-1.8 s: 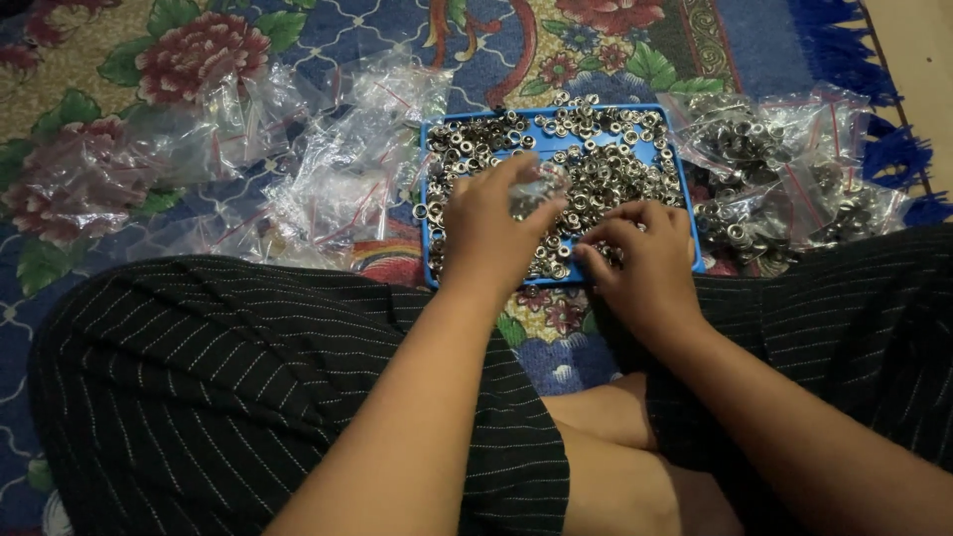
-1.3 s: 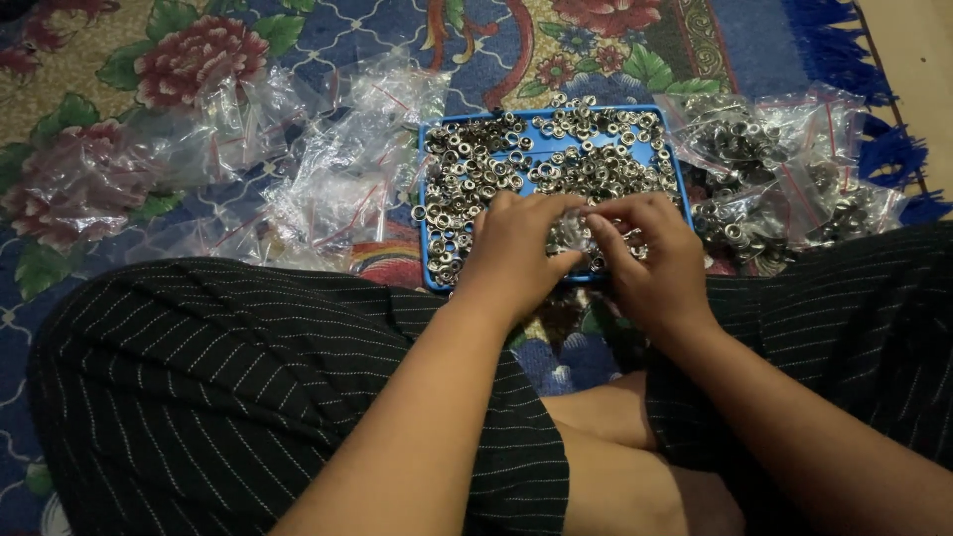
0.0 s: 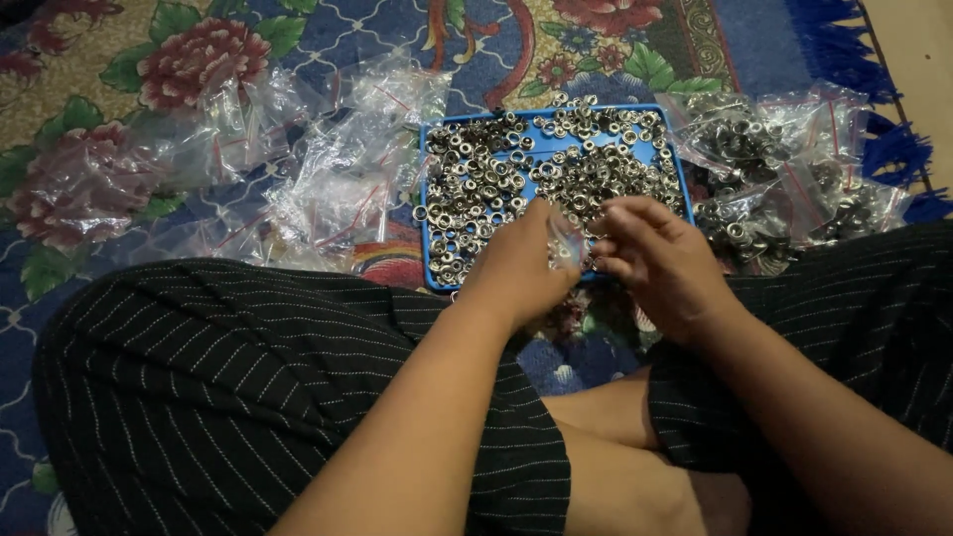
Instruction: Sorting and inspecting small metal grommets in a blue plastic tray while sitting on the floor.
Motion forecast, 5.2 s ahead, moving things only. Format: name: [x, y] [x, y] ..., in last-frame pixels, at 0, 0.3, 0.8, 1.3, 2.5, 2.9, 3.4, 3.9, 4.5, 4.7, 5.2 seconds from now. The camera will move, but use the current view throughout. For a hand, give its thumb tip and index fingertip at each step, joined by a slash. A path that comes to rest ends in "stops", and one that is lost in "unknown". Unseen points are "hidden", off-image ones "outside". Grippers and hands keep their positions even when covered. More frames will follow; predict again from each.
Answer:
small clear zip bag: [564, 243] [568, 252] [579, 238] [520, 186] [559, 235] [547, 225] [550, 219] [560, 236] [543, 216] stops
left hand: [568, 272]/[561, 236] [557, 277]/[553, 239] [591, 268]/[582, 211] [557, 186]/[523, 166] [574, 258]/[564, 212] [569, 244]/[552, 200] [571, 237]/[551, 192] [565, 258]/[561, 211] [566, 234]/[548, 196] stops
right hand: [617, 211]/[609, 204] [581, 244]/[582, 221] [599, 228]/[609, 210] [567, 277]/[564, 268] [591, 238]/[591, 232] [588, 255]/[595, 239] [581, 263]/[579, 251] [593, 228]/[589, 218] [564, 284]/[567, 254] [569, 289]/[575, 274] [587, 246]/[588, 237]

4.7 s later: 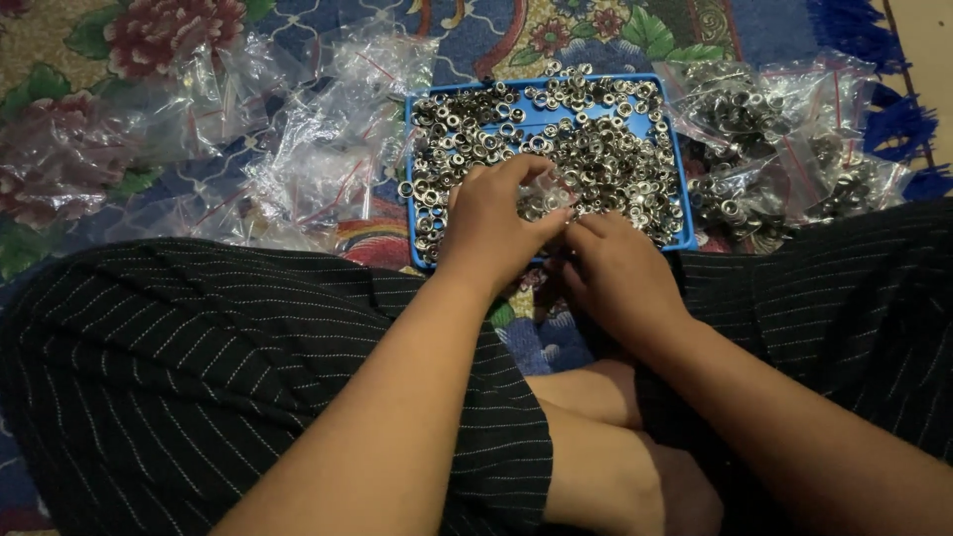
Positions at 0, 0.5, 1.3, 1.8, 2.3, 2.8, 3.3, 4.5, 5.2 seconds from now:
small clear zip bag: [543, 197] [546, 197] [537, 187] [544, 193] [557, 220] [543, 209] [525, 190] [538, 209] [530, 207]
left hand: [562, 218]/[546, 174] [565, 218]/[548, 176] [561, 211]/[540, 171] [562, 219]/[542, 178] [574, 244]/[565, 198] [560, 227]/[548, 189] [553, 206]/[525, 171] [557, 232]/[540, 182] [548, 232]/[542, 179]
right hand: [568, 271]/[575, 255] [588, 226]/[589, 217] [553, 274]/[554, 242] [567, 266]/[569, 253] [571, 221]/[577, 206] [573, 225]/[583, 211] [561, 258]/[557, 247] [589, 242]/[602, 226] [578, 245]/[583, 237]

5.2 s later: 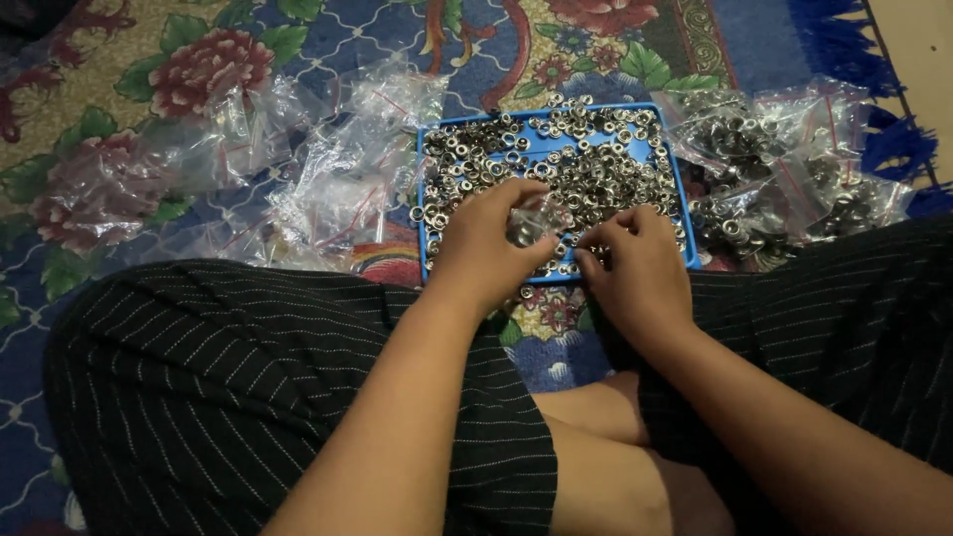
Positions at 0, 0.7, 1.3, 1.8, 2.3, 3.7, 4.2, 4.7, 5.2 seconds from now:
small clear zip bag: [533, 222] [543, 232] [545, 232] [533, 216] [540, 228] [540, 228] [550, 233] [516, 210] [530, 222]
left hand: [551, 246]/[545, 196] [558, 258]/[549, 209] [558, 257]/[552, 209] [554, 240]/[534, 197] [555, 248]/[540, 204] [560, 252]/[544, 204] [563, 257]/[552, 207] [533, 222]/[515, 186] [539, 239]/[525, 192]
right hand: [582, 259]/[587, 252] [580, 253]/[586, 244] [577, 223]/[584, 209] [569, 271]/[567, 255] [568, 266]/[572, 251] [589, 239]/[596, 223] [586, 219]/[581, 215] [569, 281]/[572, 274] [569, 277]/[573, 270]

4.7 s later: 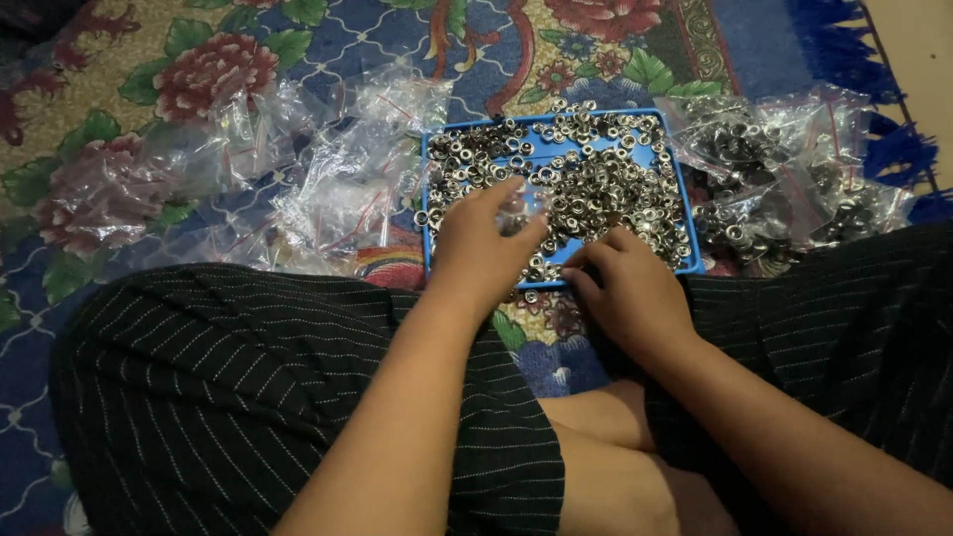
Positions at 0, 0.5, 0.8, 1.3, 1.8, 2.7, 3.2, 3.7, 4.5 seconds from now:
small clear zip bag: [521, 211] [535, 223] [551, 233] [558, 240] [550, 229] [551, 240] [545, 238] [547, 245] [553, 253]
left hand: [538, 223]/[520, 188] [544, 239]/[530, 193] [564, 258]/[548, 205] [572, 265]/[561, 218] [566, 254]/[549, 208] [564, 267]/[552, 216] [559, 263]/[545, 217] [560, 269]/[549, 223] [567, 276]/[558, 226]
right hand: [573, 282]/[576, 275] [573, 278]/[577, 270] [596, 246]/[603, 247] [593, 233]/[590, 227] [594, 277]/[592, 274] [608, 240]/[614, 230] [580, 276]/[586, 273] [583, 275]/[592, 277] [581, 238]/[577, 230]

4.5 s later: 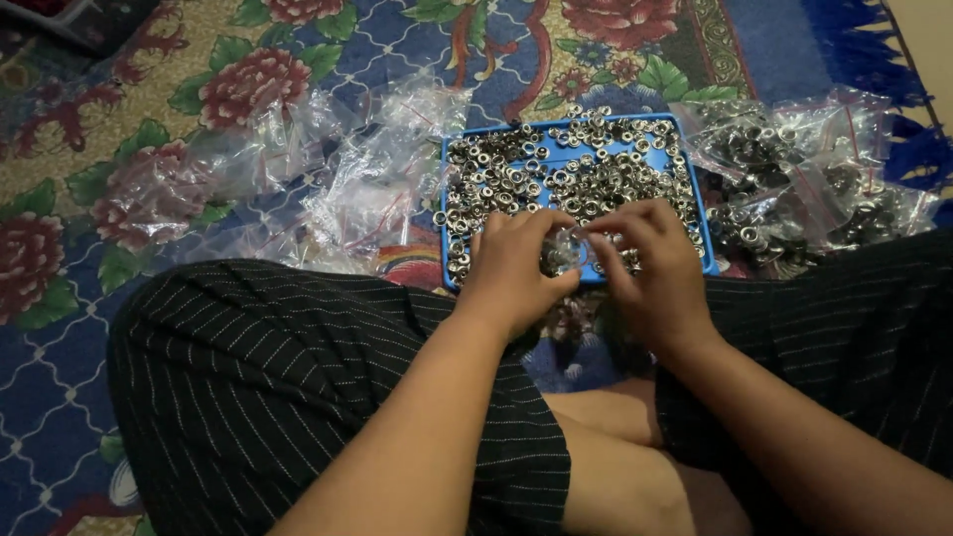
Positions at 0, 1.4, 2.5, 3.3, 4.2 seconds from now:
right hand: [590, 239]/[586, 231] [605, 239]/[609, 223] [599, 242]/[601, 232] [604, 277]/[606, 268] [591, 258]/[590, 241]

